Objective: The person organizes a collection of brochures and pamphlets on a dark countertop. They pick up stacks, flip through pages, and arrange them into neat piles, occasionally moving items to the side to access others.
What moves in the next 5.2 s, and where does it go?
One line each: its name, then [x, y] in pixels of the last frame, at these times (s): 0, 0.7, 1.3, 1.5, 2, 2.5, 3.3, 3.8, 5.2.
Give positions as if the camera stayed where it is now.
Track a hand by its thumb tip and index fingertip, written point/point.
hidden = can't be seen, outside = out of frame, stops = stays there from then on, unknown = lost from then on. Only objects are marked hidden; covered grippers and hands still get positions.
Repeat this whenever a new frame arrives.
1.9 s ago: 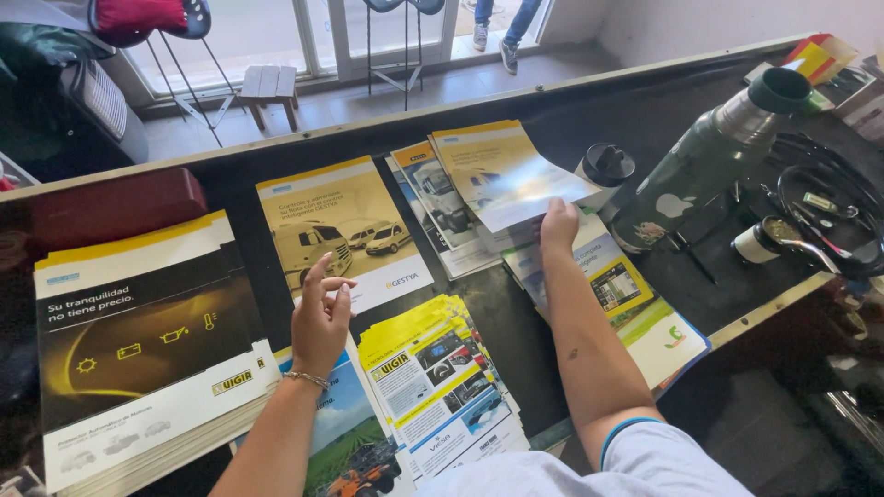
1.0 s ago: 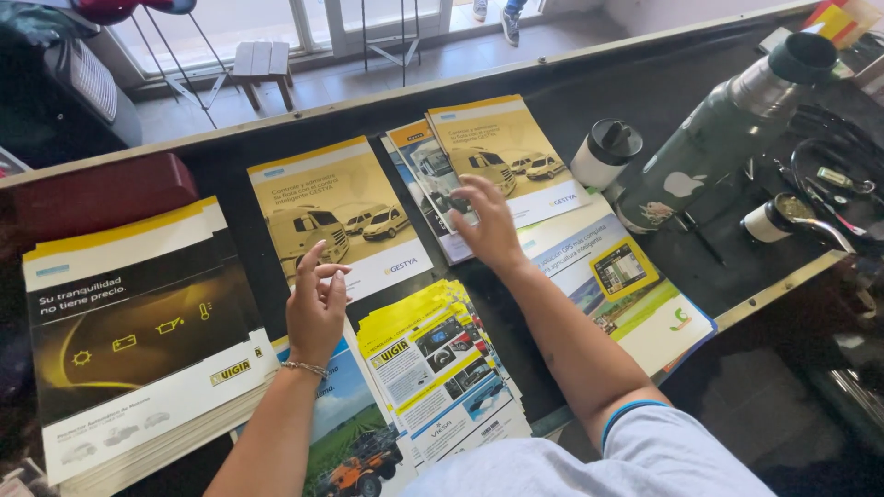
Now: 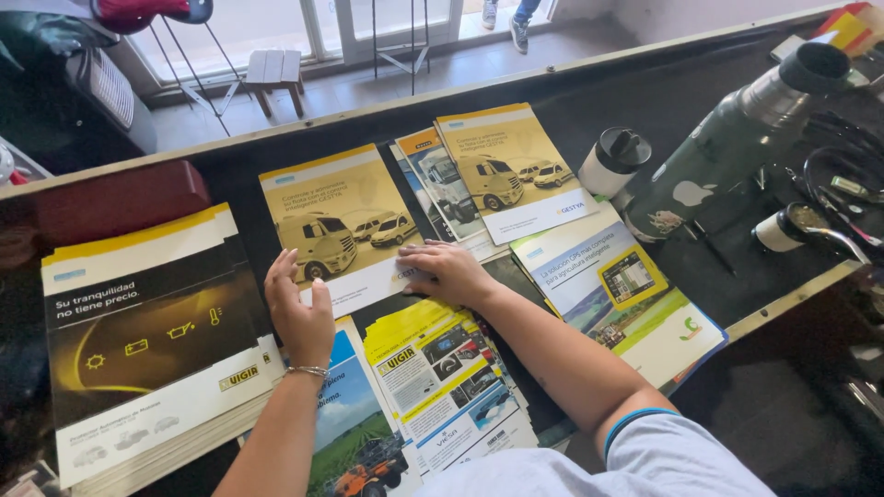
yellow Gestya truck brochure: [343, 229] [343, 229] [348, 225] [349, 223] [350, 222] [349, 221] [348, 222] [348, 220] [309, 174]
left hand: [318, 284]/[296, 256] [302, 283]/[281, 264] [313, 275]/[275, 247] [317, 273]/[280, 243] [338, 282]/[292, 241] [342, 285]/[295, 241] [344, 284]/[298, 240] [327, 274]/[281, 245] [288, 276]/[275, 263]
right hand: [405, 289]/[395, 261] [405, 287]/[400, 259] [407, 289]/[399, 259] [406, 289]/[399, 258] [405, 288]/[398, 258] [405, 288]/[398, 258] [404, 288]/[398, 258] [405, 287]/[398, 257] [405, 269]/[402, 265]

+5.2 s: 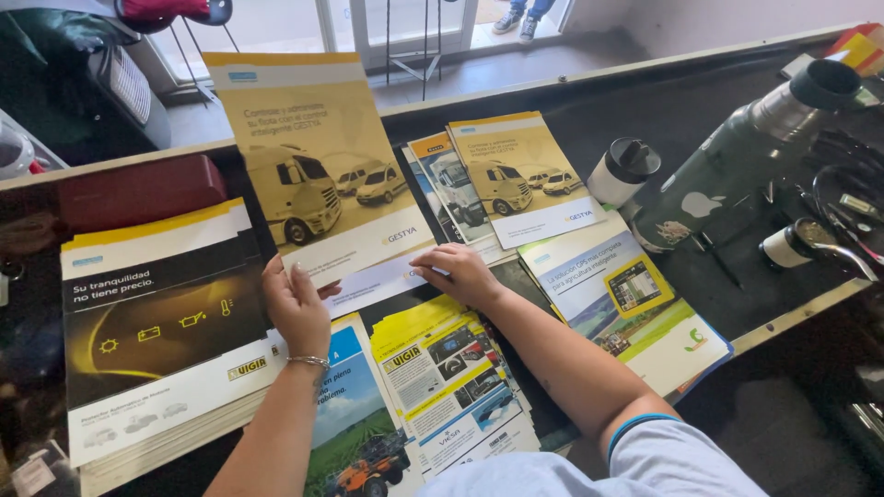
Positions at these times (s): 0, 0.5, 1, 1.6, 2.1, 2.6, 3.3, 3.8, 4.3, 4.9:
yellow Gestya truck brochure: [323, 173] [361, 165] [522, 142] [523, 166] stops
yellow Gestya truck brochure: [370, 279] [370, 279] [370, 279] [370, 279] [370, 279] [370, 279] [406, 185] [382, 185] [383, 186] [414, 174]
left hand: [299, 271]/[286, 258] [359, 279]/[349, 253] [352, 281]/[322, 243] [338, 273]/[309, 245] [341, 269]/[310, 241] [343, 271]/[313, 233] [347, 262]/[344, 241] [350, 257]/[345, 234] [359, 278]/[331, 244] [388, 278]/[358, 246]
right hand: [414, 270]/[410, 266] [425, 239]/[421, 254] [575, 192]/[567, 197] [573, 205]/[572, 209] [561, 211]/[600, 182] [441, 285]/[430, 258] [438, 287]/[431, 257] [433, 285]/[425, 255] [434, 286]/[426, 253] [447, 268]/[437, 288]

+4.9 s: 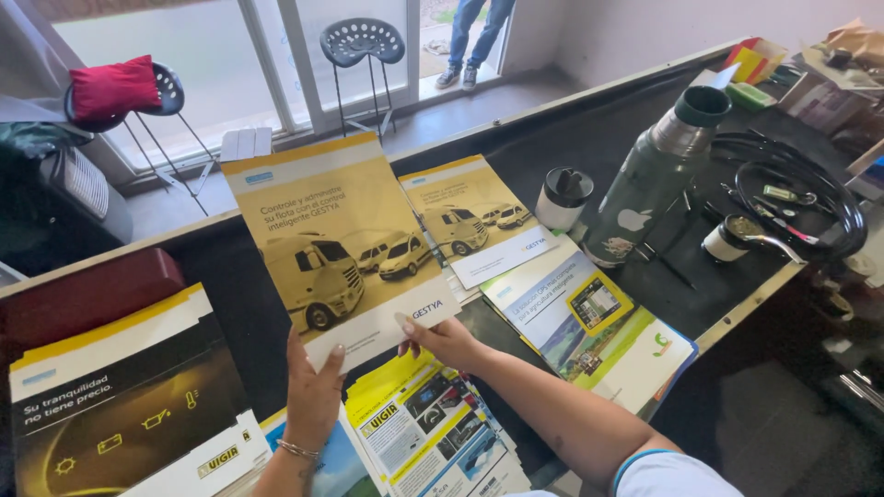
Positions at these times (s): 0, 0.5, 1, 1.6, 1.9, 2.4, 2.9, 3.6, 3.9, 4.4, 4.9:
yellow Gestya truck brochure: [343, 251] [478, 187] [474, 210] stops
left hand: [343, 348]/[311, 320] [346, 345]/[322, 309] [345, 345]/[327, 311] [347, 346]/[329, 312] stops
right hand: [402, 326]/[397, 347] [530, 230]/[523, 236] [529, 233]/[521, 246] [527, 246]/[521, 248] [525, 246]/[520, 247] [521, 249]/[527, 246] [511, 254]/[547, 240] [448, 288]/[449, 259] [452, 284]/[452, 257] stops

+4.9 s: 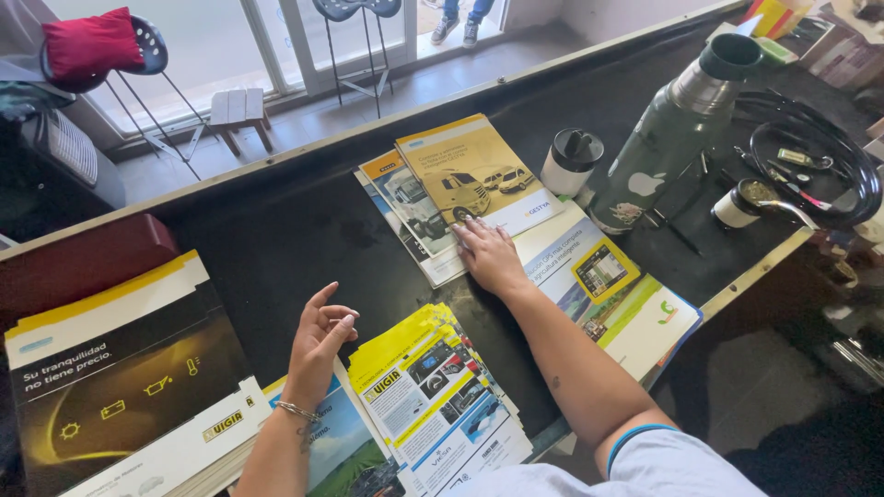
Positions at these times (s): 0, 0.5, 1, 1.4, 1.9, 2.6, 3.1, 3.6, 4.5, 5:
left hand: [351, 321]/[334, 286] [356, 321]/[355, 300] [358, 321]/[360, 305] [355, 324]/[357, 308] [353, 326]/[355, 312] [354, 326]/[356, 313] [358, 326]/[360, 312] stops
right hand: [457, 249]/[453, 227] [457, 252]/[453, 227] [456, 253]/[452, 228] [455, 253]/[452, 228] [457, 254]/[470, 229] [459, 255]/[471, 228] [460, 254]/[471, 228] stops

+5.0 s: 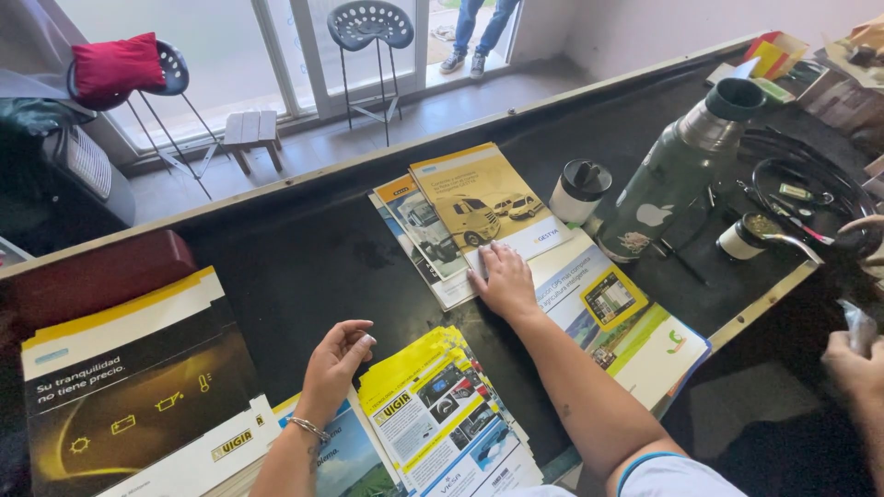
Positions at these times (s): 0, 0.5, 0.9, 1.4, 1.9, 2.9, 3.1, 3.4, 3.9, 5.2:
stack of yellow Gestya brochures: hidden hidden hidden hidden [488, 205] [498, 181] [504, 173] [490, 171] [366, 267] [322, 284]
left hand: [374, 345]/[375, 331] [372, 346]/[373, 332] [368, 344]/[370, 331] [370, 341]/[371, 328] [369, 343]/[370, 329] [364, 347]/[365, 333] [362, 348]/[363, 334] [363, 347]/[365, 334] [349, 332]/[355, 319] [238, 334]/[254, 306]
right hand: [466, 270]/[482, 246] [471, 267]/[478, 247] [478, 253]/[482, 262] [464, 265]/[475, 244] [481, 246]/[485, 234] [535, 229]/[523, 234] [542, 228]/[532, 227] [531, 232]/[516, 237] [415, 320]/[408, 313] [416, 319]/[412, 305]

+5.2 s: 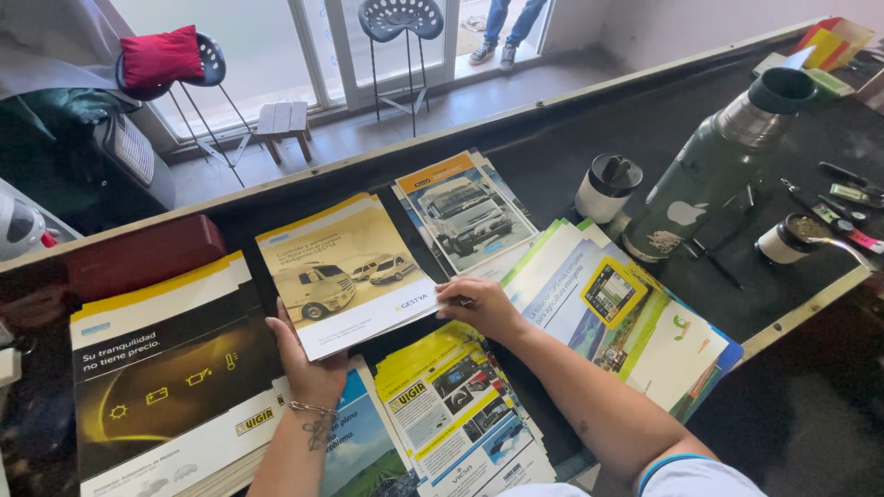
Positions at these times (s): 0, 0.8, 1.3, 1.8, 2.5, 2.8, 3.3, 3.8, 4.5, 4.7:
left hand: [265, 319]/[282, 292] [338, 322]/[297, 295] [340, 316]/[293, 295] [341, 312]/[293, 297] [343, 317]/[294, 297] [343, 318]/[293, 299] [338, 319]/[297, 300] stops

